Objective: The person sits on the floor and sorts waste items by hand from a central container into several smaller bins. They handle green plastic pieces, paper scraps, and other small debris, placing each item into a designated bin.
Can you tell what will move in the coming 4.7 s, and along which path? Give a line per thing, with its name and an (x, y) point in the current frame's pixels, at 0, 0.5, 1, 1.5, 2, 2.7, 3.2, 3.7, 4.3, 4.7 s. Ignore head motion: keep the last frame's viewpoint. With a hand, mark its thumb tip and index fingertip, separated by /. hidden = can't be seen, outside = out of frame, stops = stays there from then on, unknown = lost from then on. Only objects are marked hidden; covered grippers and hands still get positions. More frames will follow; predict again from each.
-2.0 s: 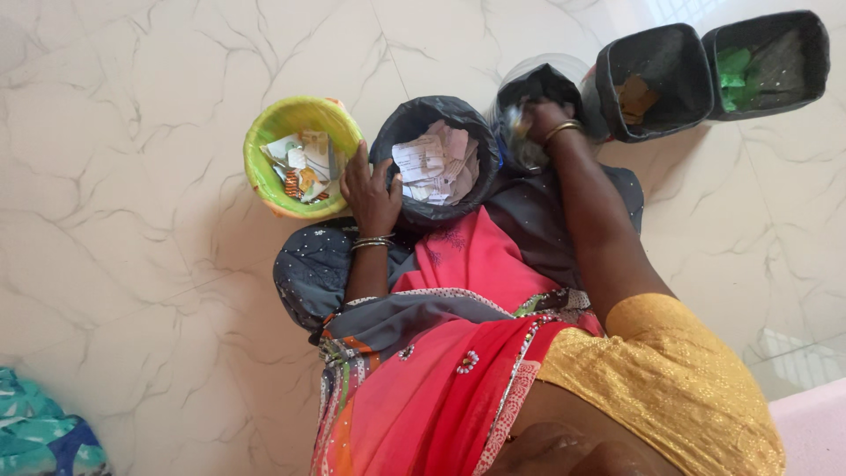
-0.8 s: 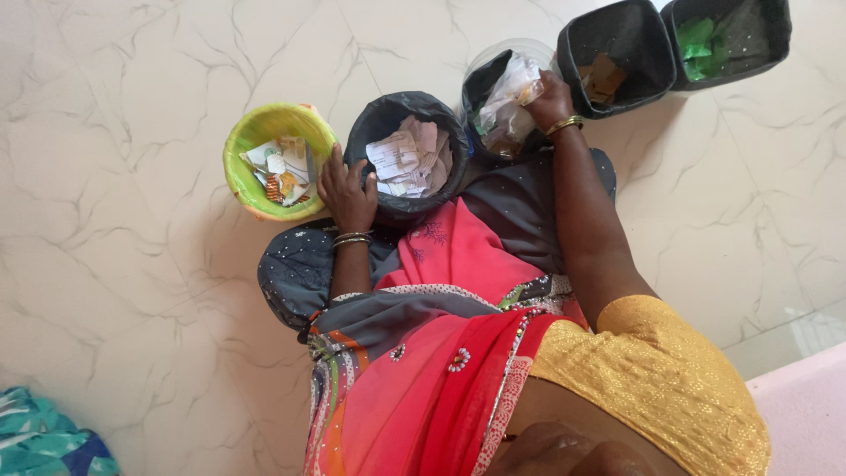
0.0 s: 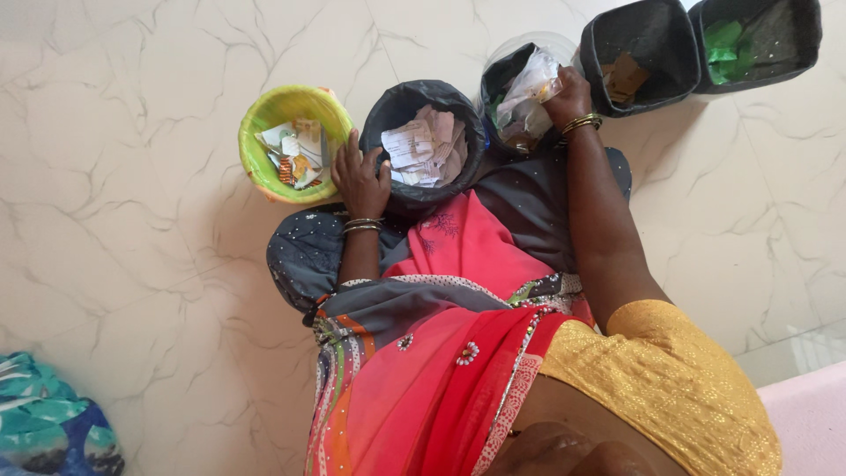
yellow bucket with green liner: (296, 144) (296, 144) (297, 136) (303, 135) (291, 123) (408, 111) (498, 78) (555, 59) (527, 50) (414, 88)
crumpled clear plastic bag: (529, 90) (523, 97) (509, 92) (513, 99) (513, 99) (513, 99) hidden hidden hidden hidden
black and white product package: hidden hidden hidden hidden hidden (400, 98) hidden hidden hidden (529, 85)
pile of mixed wrappers and scraps: (293, 153) (293, 153) (293, 145) (300, 145) (285, 136) (418, 116) hidden hidden (532, 128) (532, 128)
left hand: (387, 165)/(378, 151) (374, 156)/(358, 138) (277, 163)/(243, 170) (283, 169)/(261, 185) (282, 166)/(249, 167) (365, 154)/(336, 118) (317, 152)/(309, 143) (337, 157)/(331, 149) (344, 157)/(338, 149) (317, 157)/(320, 145)
right hand: (536, 86)/(548, 77) (537, 91)/(546, 82) (527, 101)/(541, 63) (554, 83)/(558, 65) (517, 100)/(516, 79) (444, 165)/(448, 144) (577, 92)/(584, 79) (620, 92)/(619, 74) (598, 66)/(607, 51) (451, 145)/(441, 127)

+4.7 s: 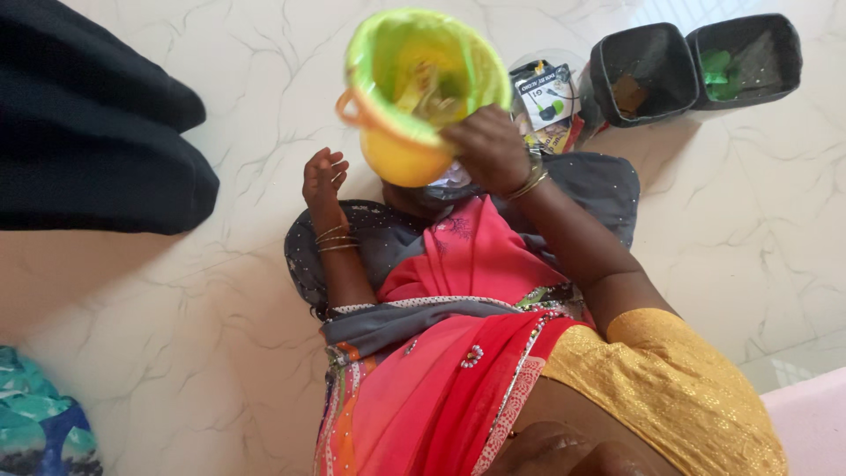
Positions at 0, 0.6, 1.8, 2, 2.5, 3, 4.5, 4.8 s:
yellow bucket with green liner: (423, 95) (359, 128) (436, 136) (432, 133) (422, 139) (398, 133) (310, 138) (316, 136)
yellow printed wrapper: hidden (354, 151) hidden hidden (418, 148) (591, 72) (564, 107) (574, 102)
white textured sheet: hidden (355, 126) hidden hidden hidden (555, 51) (524, 113) (531, 112)
left hand: (323, 162)/(325, 151) (321, 180)/(288, 146) (407, 179)/(394, 152) (406, 178)/(391, 154) (387, 175)/(365, 140) (357, 170)/(336, 142) (289, 177)/(272, 171) (290, 167)/(261, 168)
right hand: (456, 150)/(447, 132) (403, 202)/(387, 195) (412, 162)/(411, 139) (411, 160)/(411, 140) (404, 162)/(400, 144) (548, 91)/(555, 78) (590, 99)/(597, 89) (599, 93)/(608, 84)

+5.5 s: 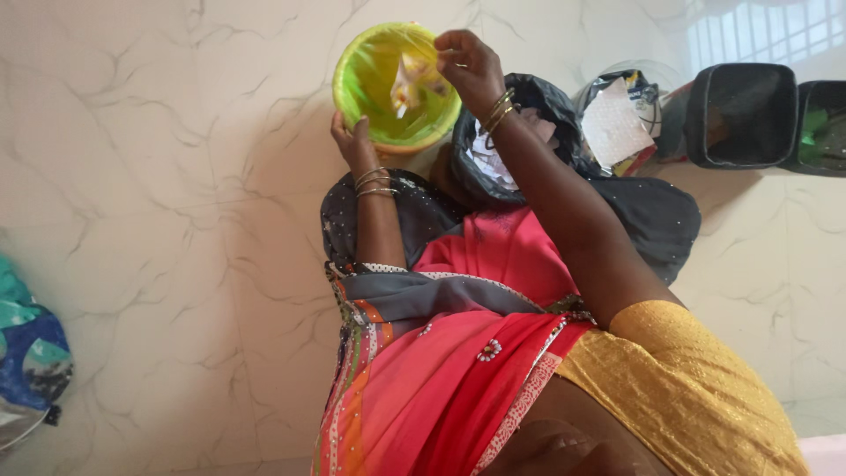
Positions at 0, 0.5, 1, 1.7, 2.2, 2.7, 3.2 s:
yellow printed wrapper: (414, 81) (403, 118) (403, 118) hidden hidden hidden hidden
white textured sheet: (615, 124) (615, 124) (624, 115) (394, 113) stops
black and white product package: (632, 113) (632, 113) (632, 113) (632, 113) (634, 114) (640, 104) (420, 59)
left hand: (363, 116)/(340, 108) (355, 122)/(331, 115) (354, 124)/(335, 116) (363, 123)/(347, 112) (365, 127)/(350, 115) stops
right hand: (445, 60)/(444, 44) (623, 89)/(630, 79) (654, 119)/(657, 105) (476, 74)/(476, 62) (648, 110)/(673, 90) (660, 95)/(674, 86) (464, 70)/(468, 54)

